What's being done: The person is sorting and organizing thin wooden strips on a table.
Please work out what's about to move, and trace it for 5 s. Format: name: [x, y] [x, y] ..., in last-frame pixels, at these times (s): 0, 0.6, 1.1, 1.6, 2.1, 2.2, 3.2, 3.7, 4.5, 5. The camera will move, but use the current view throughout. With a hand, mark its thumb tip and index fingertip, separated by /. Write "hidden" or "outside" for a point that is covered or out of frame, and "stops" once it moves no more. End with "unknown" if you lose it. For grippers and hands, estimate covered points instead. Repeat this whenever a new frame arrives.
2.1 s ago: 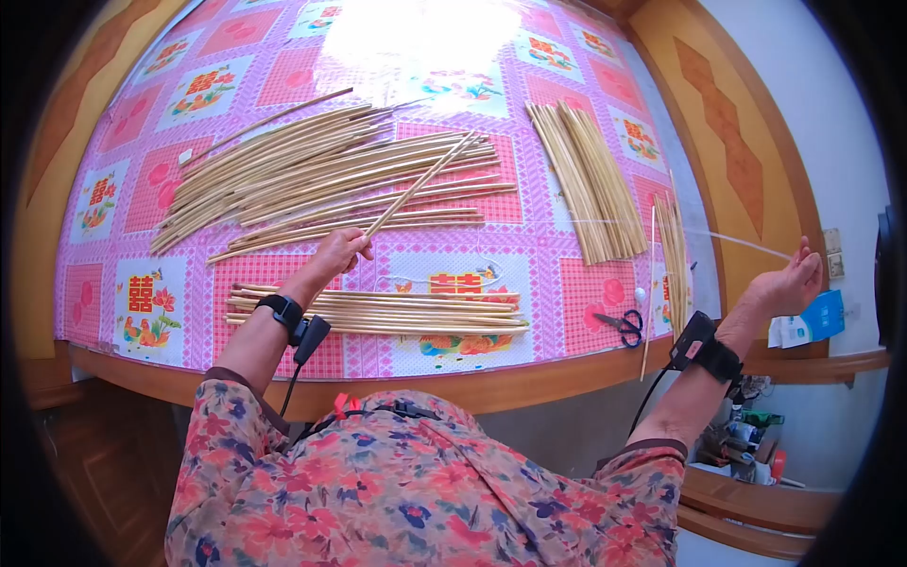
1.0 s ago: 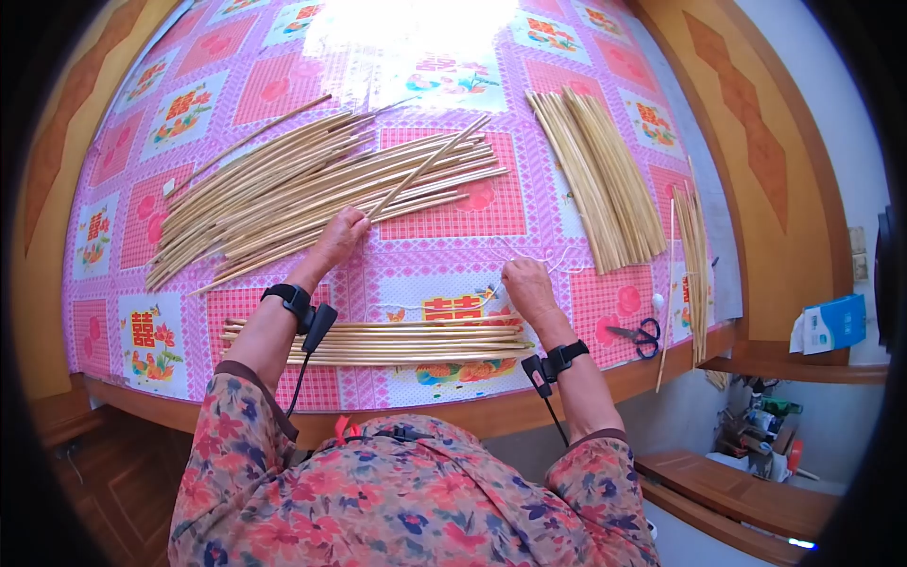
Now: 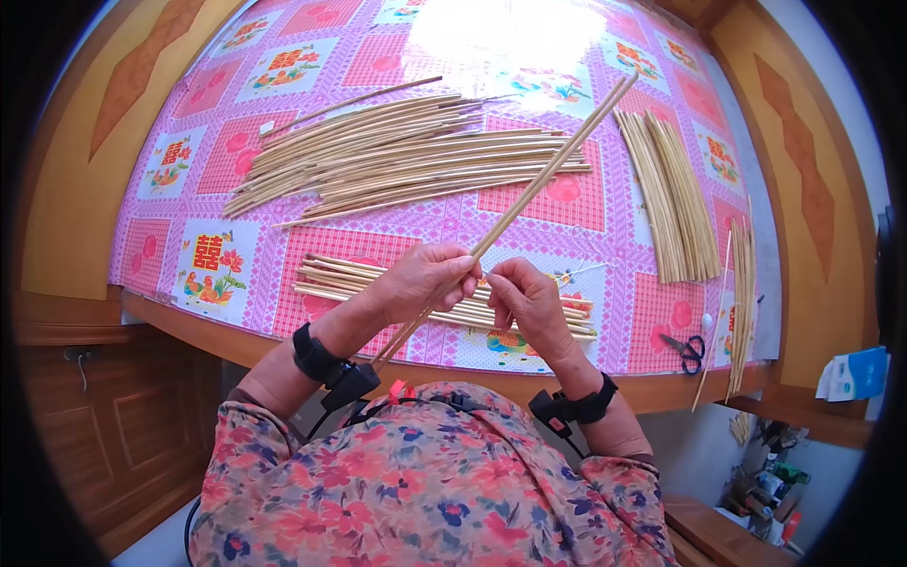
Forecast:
pair of thin wooden strips: [476, 254] [488, 265] [477, 278] [469, 273] [473, 271] [471, 269] [472, 283] [471, 282] [473, 298] [481, 309]
white string with needle: [570, 274] [578, 283] [575, 304] [574, 302] [572, 300] [571, 299] [565, 299] [572, 295] [560, 295] [553, 296]
left hand: [470, 255]/[479, 273] [481, 266]/[493, 283] [469, 284]/[479, 301] [465, 274]/[485, 287] [468, 271]/[483, 288] [463, 269]/[476, 287] [464, 284]/[471, 303] [461, 286]/[471, 302] [465, 307]/[470, 320] [476, 314]/[476, 332]
right hand: [494, 275]/[489, 273] [524, 287]/[514, 280] [505, 306]/[496, 302] [494, 310]/[484, 301] [493, 313]/[489, 314] [501, 312]/[498, 315] [497, 313]/[481, 294] [497, 317]/[478, 298] [487, 325]/[477, 312] [499, 331]/[487, 319]

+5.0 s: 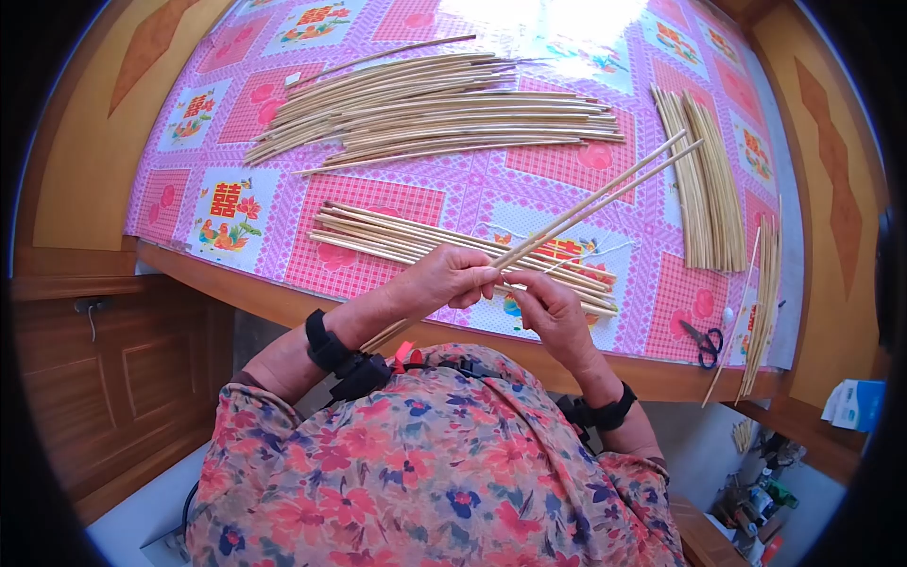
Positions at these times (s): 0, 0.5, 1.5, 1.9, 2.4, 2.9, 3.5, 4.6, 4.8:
pair of thin wooden strips: [500, 264] [500, 266] [500, 271] [501, 277] [510, 275] [516, 299] [512, 263] [505, 256] [510, 262]
left hand: [495, 269]/[493, 288] [496, 273]/[493, 293] [496, 280]/[493, 302] [499, 286]/[493, 307] [502, 290]/[497, 284] [496, 300]/[521, 282] [505, 267]/[505, 281] [497, 258]/[496, 277] [501, 266]/[501, 283]
right hand: [517, 290]/[506, 276] [513, 290]/[503, 281] [521, 290]/[512, 281] [515, 282]/[507, 279] [526, 276]/[517, 274] [529, 299]/[534, 284] [523, 271]/[517, 266] [514, 266]/[509, 266] [521, 276]/[521, 279]

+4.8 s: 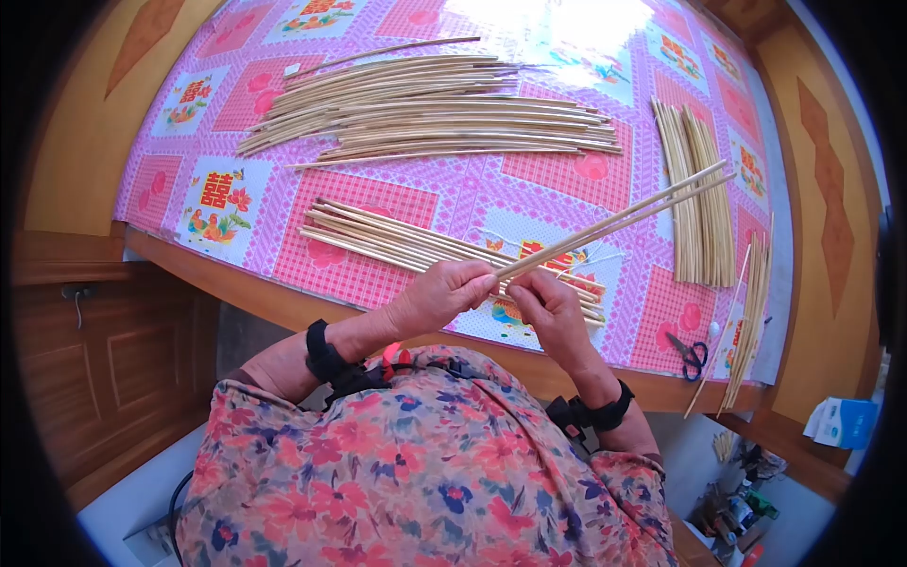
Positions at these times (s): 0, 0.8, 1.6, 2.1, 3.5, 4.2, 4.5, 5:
pair of thin wooden strips: [503, 272] [474, 230] [473, 232] [471, 237] [489, 255] [494, 248] [497, 243] [491, 237]
left hand: [494, 276]/[494, 293] [461, 228]/[474, 250] [460, 229]/[469, 253] [462, 240]/[472, 258] [484, 265]/[481, 261] [487, 254]/[483, 255] [486, 251]/[479, 251] [482, 241]/[472, 239]
right hand: [513, 287]/[513, 289] [501, 261]/[497, 255] [499, 268]/[480, 236] [499, 274]/[479, 248] [507, 260]/[498, 256] [498, 258]/[491, 257] [502, 238]/[490, 247] [504, 226]/[491, 218]

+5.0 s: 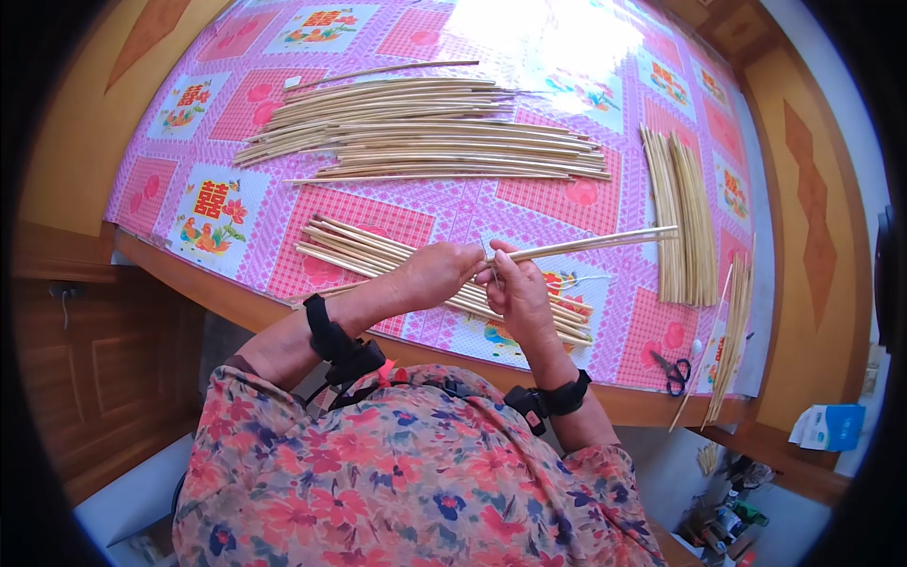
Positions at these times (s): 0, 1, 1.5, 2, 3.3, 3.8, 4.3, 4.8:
pair of thin wooden strips: [490, 261] [464, 231] [469, 212] [467, 221] [458, 232] [456, 238] [450, 246] [449, 242]
white string with needle: [564, 281] [546, 205] [504, 248] [498, 251] [553, 190] [547, 188] stops
left hand: [482, 264]/[471, 263] [488, 236]/[479, 234] [488, 214]/[478, 216] [489, 232]/[480, 231] [478, 236]/[469, 236] [467, 241]/[459, 242] [458, 249]/[450, 247] [456, 244]/[459, 236]
right hand: [503, 251]/[490, 243] [621, 150]/[608, 152] [647, 165]/[641, 175] [505, 228]/[504, 218] [508, 209]/[512, 207] [569, 154]/[573, 157] [559, 150]/[565, 153] [554, 148]/[559, 151]

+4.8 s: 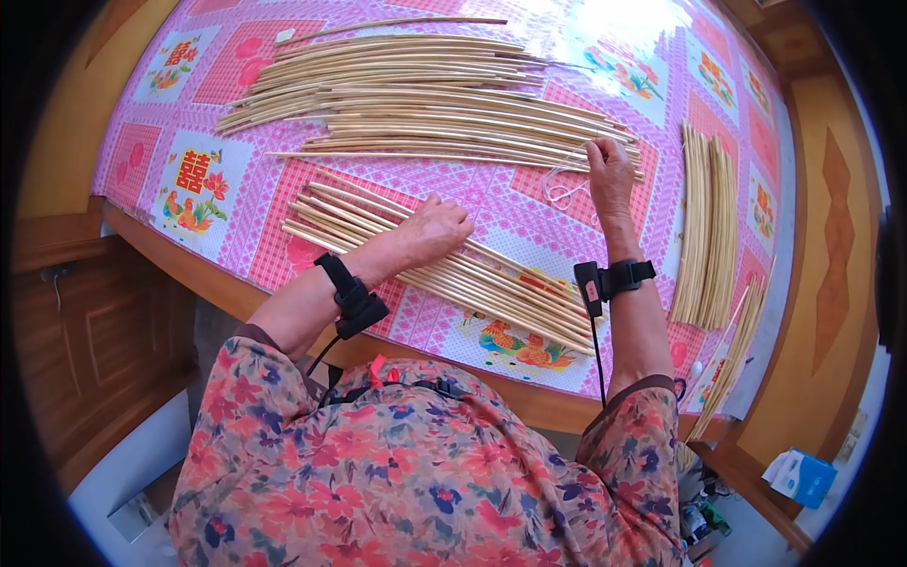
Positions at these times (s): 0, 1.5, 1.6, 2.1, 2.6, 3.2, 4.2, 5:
pair of thin wooden strips: [451, 237] [437, 255] [436, 254] [455, 258] hidden hidden hidden hidden
white string with needle: [564, 189] [548, 176] [551, 176] [603, 223] [593, 239] [533, 271] [516, 260] [516, 260]
thin wooden strip: hidden hidden hidden hidden hidden [440, 157] [404, 155] [416, 157]
left hand: [459, 239]/[464, 231] [453, 265]/[460, 251] [452, 263]/[459, 252] [454, 259]/[461, 251] [454, 258]/[459, 249] [452, 259]/[461, 249] [445, 208]/[455, 185] [445, 209]/[455, 185]
right hand: [588, 142]/[593, 145] [572, 123]/[565, 128] [578, 127]/[571, 133] [652, 253]/[651, 254] [664, 283]/[665, 287] [577, 215]/[581, 217] [546, 157]/[541, 153] [558, 147]/[561, 143]

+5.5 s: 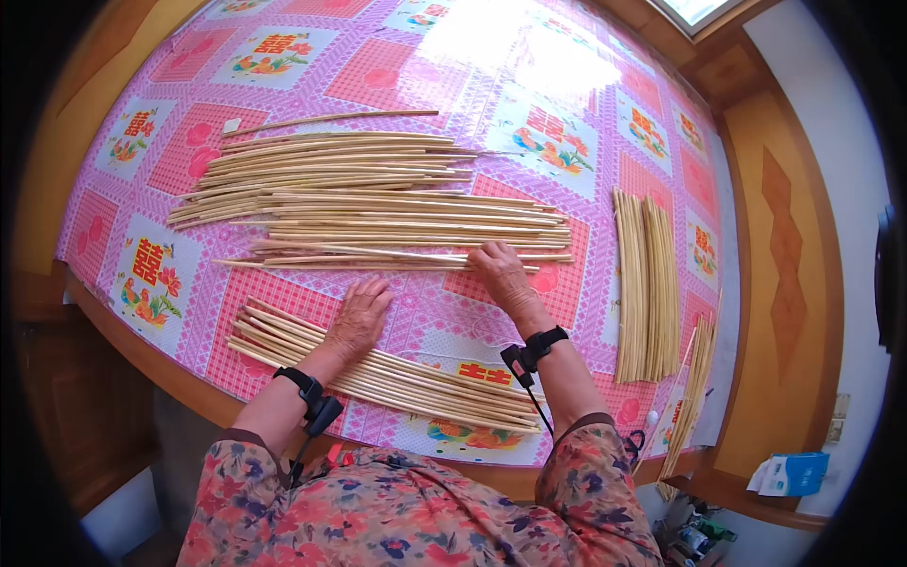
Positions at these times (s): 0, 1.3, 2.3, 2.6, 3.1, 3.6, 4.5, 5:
thin wooden strip: hidden hidden [373, 234] [338, 276] [338, 329] [352, 353] [340, 315] [342, 318]
thin wooden strip: hidden hidden [381, 230] [347, 267] [349, 322] [420, 360] [427, 286] [393, 291]
left hand: [382, 313]/[391, 291] [382, 313]/[390, 290] [391, 312]/[391, 283] [362, 298]/[387, 291] [345, 328]/[366, 327] [347, 342]/[362, 342] [350, 305]/[364, 303] [358, 310]/[371, 312]
right hand: [479, 262]/[476, 257] [502, 242]/[499, 239] [508, 272]/[509, 266] [499, 353]/[495, 361] [492, 378]/[484, 367] [433, 370]/[435, 358] [413, 284]/[416, 279] [425, 269]/[420, 264]

